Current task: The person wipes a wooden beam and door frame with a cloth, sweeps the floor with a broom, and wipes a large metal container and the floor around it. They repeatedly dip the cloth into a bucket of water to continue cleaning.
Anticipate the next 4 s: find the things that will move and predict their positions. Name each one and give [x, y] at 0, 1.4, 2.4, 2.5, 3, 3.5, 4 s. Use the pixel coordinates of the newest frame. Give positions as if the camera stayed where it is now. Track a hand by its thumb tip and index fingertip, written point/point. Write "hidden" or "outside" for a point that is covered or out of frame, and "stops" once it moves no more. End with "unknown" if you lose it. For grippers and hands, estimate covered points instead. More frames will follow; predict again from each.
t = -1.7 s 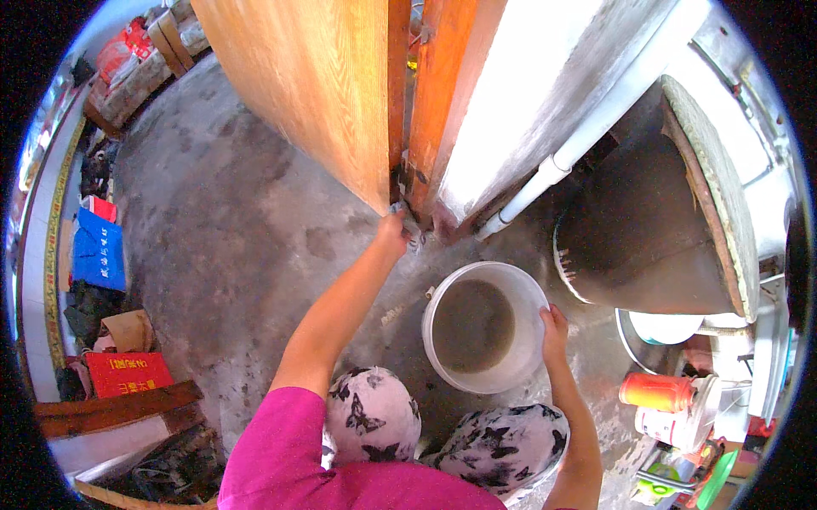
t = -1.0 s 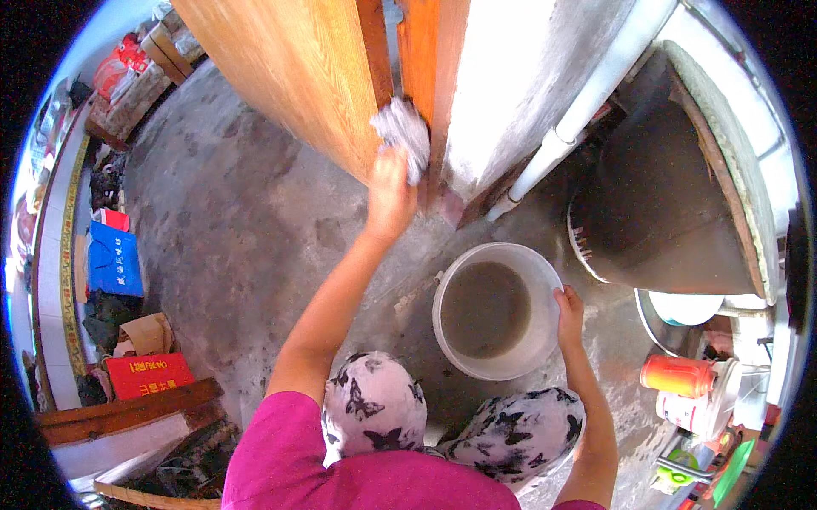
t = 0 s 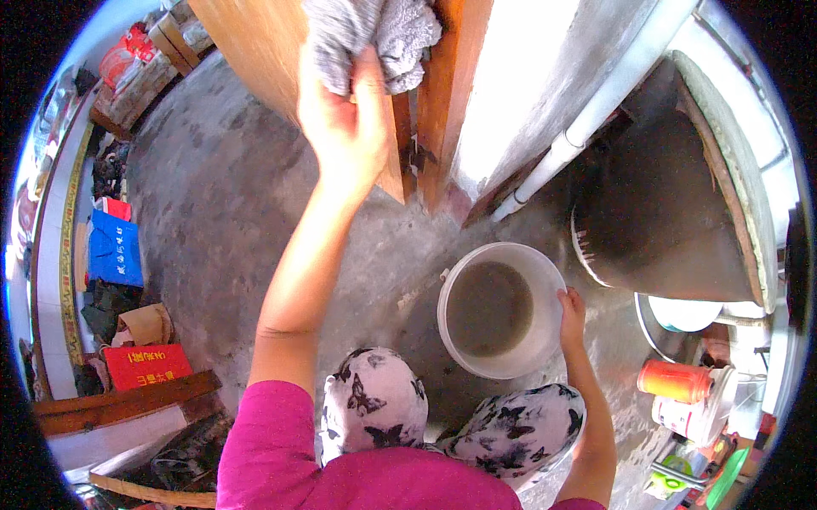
gray cleaning cloth: [377, 38] [373, 220] [412, 214] [387, 213] [405, 212] [421, 92] [441, 139]
left hand: [370, 53]/[359, 22] [376, 236]/[374, 223] [409, 214]/[411, 207] [392, 207]/[395, 201] [396, 197]/[392, 198] [428, 136]/[464, 114] [439, 162]/[462, 148]
right hand: [560, 292]/[555, 288] [555, 287]/[550, 287] [562, 295]/[557, 295] [544, 286]/[538, 285] [560, 298]/[555, 296] [558, 298]/[553, 297] [553, 290]/[548, 291]

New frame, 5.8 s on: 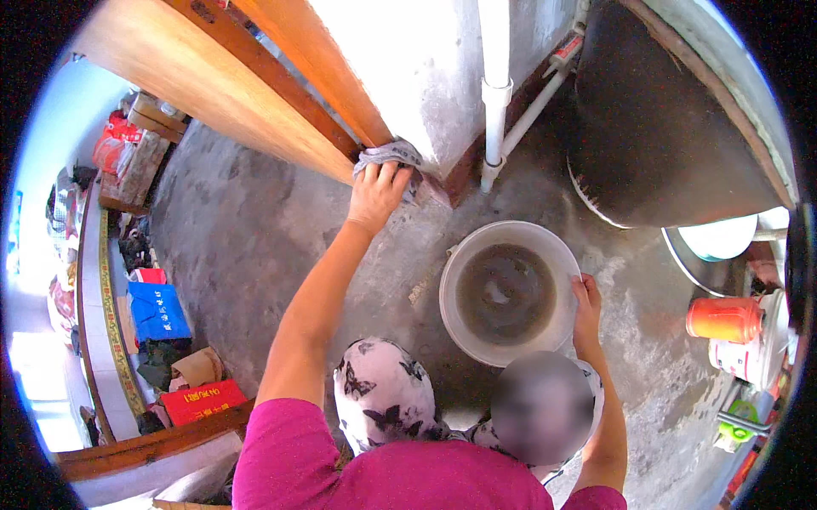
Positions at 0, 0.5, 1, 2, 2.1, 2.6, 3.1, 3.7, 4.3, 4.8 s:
gray cleaning cloth: [393, 161] [353, 134] [409, 196] [408, 191] [416, 198] [451, 237] [442, 209] [334, 144] [354, 133] [394, 187]
left hand: [395, 184]/[407, 169] [342, 152]/[355, 122] [397, 213]/[412, 193] [404, 207]/[411, 184] [404, 207]/[411, 188] [435, 213]/[436, 216] [427, 197]/[430, 195] [290, 170]/[292, 125] [373, 152]/[358, 141] [409, 210]/[413, 199]

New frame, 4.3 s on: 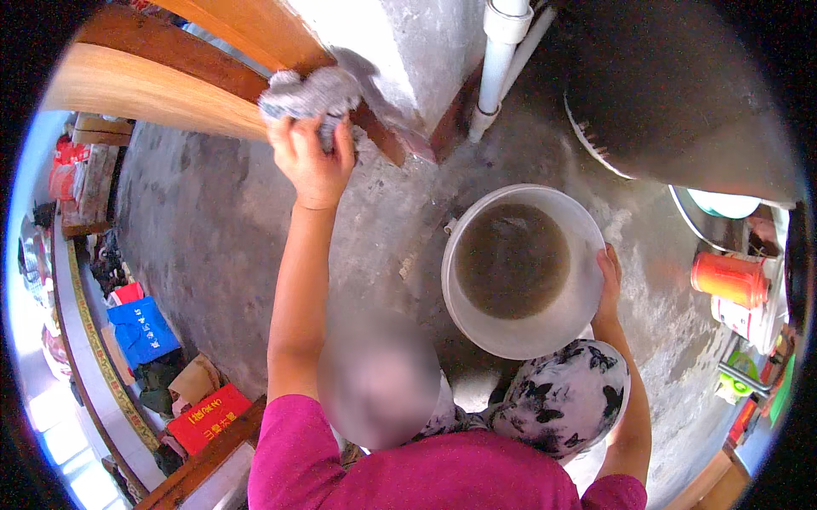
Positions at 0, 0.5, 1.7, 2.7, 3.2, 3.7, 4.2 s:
gray cleaning cloth: [313, 97] [368, 151] [389, 173] [407, 151] [422, 151] [412, 140] [434, 162]
left hand: [340, 118]/[319, 107] [389, 175]/[392, 162] [383, 191]/[391, 171] [415, 174]/[392, 154] [421, 168]/[403, 148] [418, 172]/[379, 150] [417, 159]/[412, 149]

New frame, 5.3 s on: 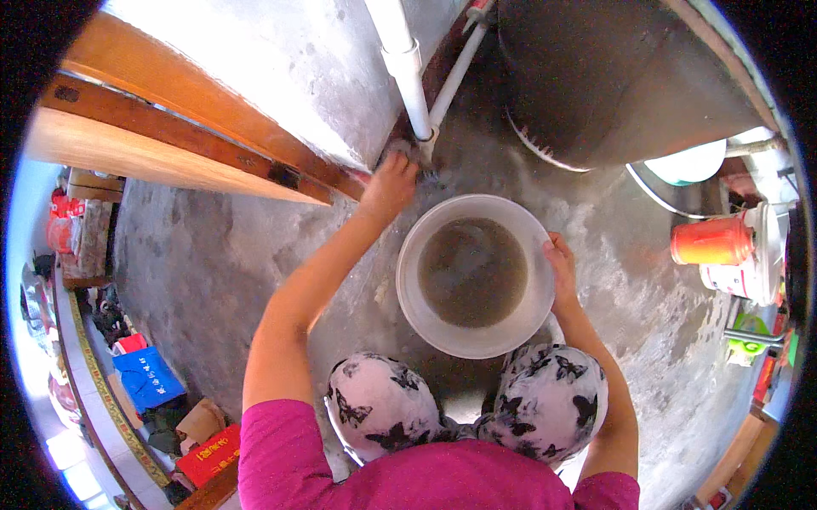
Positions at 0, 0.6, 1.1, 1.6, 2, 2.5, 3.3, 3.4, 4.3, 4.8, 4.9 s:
gray cleaning cloth: [406, 156] [400, 175] [414, 165] [400, 158] [375, 196] [389, 193] [413, 181] [411, 194] [370, 182] [328, 224] [282, 207]
left hand: [402, 186]/[402, 174] [397, 203]/[396, 197] [400, 193]/[405, 176] [414, 194]/[415, 182] [399, 214]/[397, 210] [397, 215]/[395, 206] [415, 205]/[419, 199] [419, 214]/[422, 208] [366, 204]/[359, 183] [339, 215]/[313, 209] [305, 203]/[266, 197]
right hand: [547, 242]/[539, 238] [542, 240]/[534, 238] [545, 246]/[536, 240] [543, 246]/[535, 240] [533, 243]/[526, 241] [532, 240]/[524, 239] [556, 240]/[540, 236] [562, 241]/[546, 235] [570, 238]/[549, 229] [568, 232]/[547, 227] [572, 230]/[546, 223]

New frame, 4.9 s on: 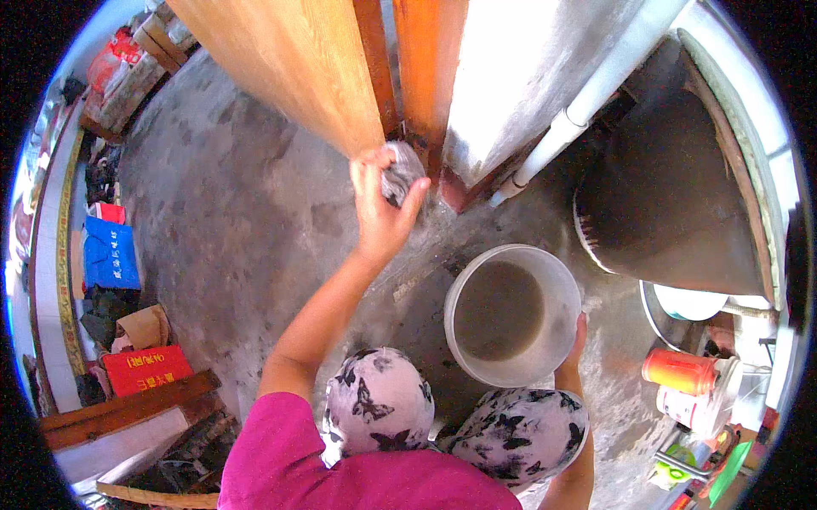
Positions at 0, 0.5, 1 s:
gray cleaning cloth: [400, 172] [423, 109] [417, 174]
left hand: [420, 181]/[394, 155] [428, 118]/[438, 102] [409, 179]/[411, 161]

